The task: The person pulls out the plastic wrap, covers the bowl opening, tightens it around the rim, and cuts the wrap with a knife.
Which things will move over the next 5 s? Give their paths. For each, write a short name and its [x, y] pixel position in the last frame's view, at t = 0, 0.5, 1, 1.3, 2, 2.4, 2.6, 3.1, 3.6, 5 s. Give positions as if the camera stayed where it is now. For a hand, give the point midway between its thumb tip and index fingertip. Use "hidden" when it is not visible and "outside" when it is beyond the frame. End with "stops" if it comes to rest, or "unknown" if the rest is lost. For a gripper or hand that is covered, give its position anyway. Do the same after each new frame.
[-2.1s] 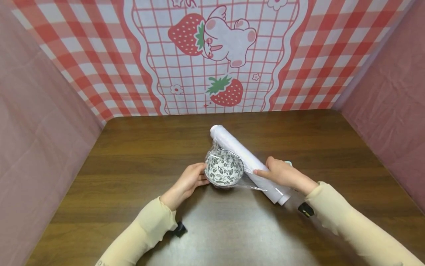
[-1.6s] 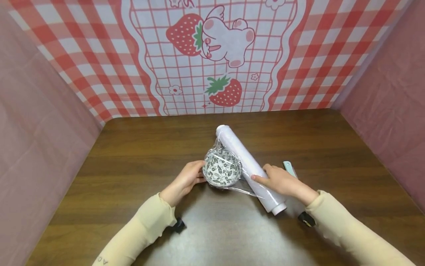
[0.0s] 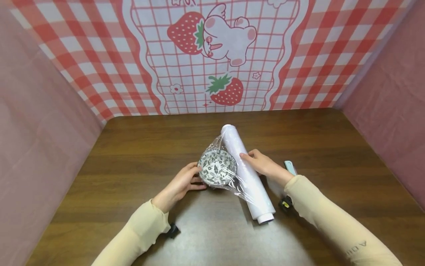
left hand: [206, 165] [210, 167] [212, 163] [212, 162] [209, 161] [209, 160] [208, 161] [205, 162] [203, 162] [212, 150]
right hand: [248, 155] [246, 156] [250, 157] [251, 159] [255, 154] [253, 157] [252, 158] [250, 156] [253, 154] [292, 163]

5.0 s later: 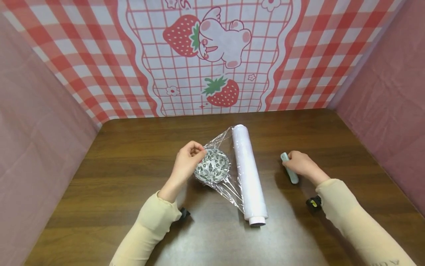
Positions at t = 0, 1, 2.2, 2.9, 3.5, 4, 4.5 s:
mint green folding knife: [290, 168] [242, 136] [229, 140] [235, 143] [238, 149] [236, 153] [234, 158]
left hand: [209, 151] [229, 138] [226, 141] [219, 140] [218, 139] [219, 140] [222, 141]
right hand: [288, 163] [248, 130] [235, 134] [238, 137] [242, 144] [240, 151] [240, 155]

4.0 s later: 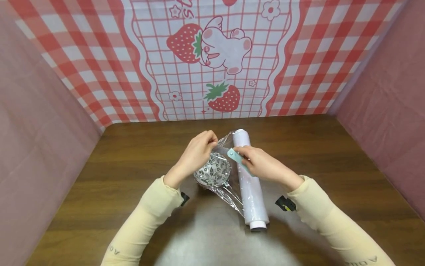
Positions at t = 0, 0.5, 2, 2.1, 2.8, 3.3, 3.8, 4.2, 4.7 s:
mint green folding knife: [236, 157] [235, 161] [245, 135] [244, 135] [245, 135] [242, 136] [241, 137] stops
left hand: [220, 143] [223, 144] [218, 124] [219, 125] [226, 133] [230, 136] stops
right hand: [241, 155] [240, 159] [248, 138] [248, 138] [247, 141] stops

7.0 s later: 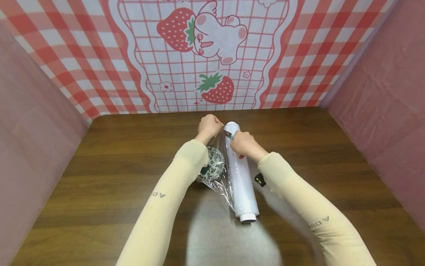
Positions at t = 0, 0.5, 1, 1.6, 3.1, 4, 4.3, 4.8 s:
mint green folding knife: [232, 137] [232, 139] [236, 138] [239, 139] [239, 141] [239, 147] [240, 148] [240, 150]
left hand: [225, 125] [224, 125] [224, 126] [234, 126] stops
right hand: [240, 144] [240, 145] [244, 145] [247, 146] [247, 147] [247, 150] [248, 151] [248, 155]

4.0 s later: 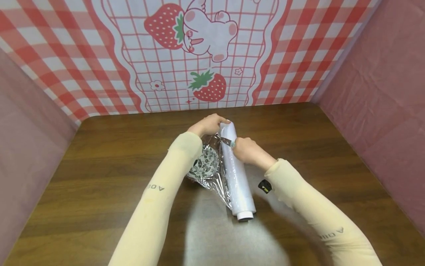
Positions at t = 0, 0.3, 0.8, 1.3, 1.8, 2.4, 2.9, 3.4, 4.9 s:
mint green folding knife: [232, 145] [234, 146] [233, 149] [234, 151] [232, 150] [226, 146] [229, 151] [231, 158] [236, 179]
right hand: [241, 148] [241, 150] [242, 153] [243, 154] [241, 154] [236, 152] [240, 155] [241, 162] [244, 183]

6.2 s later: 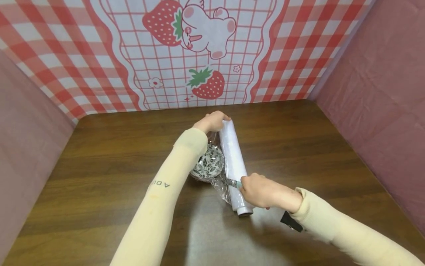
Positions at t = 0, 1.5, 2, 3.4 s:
mint green folding knife: [238, 185] [237, 191] [238, 195] [242, 202]
right hand: [248, 190] [247, 194] [248, 199] [251, 208]

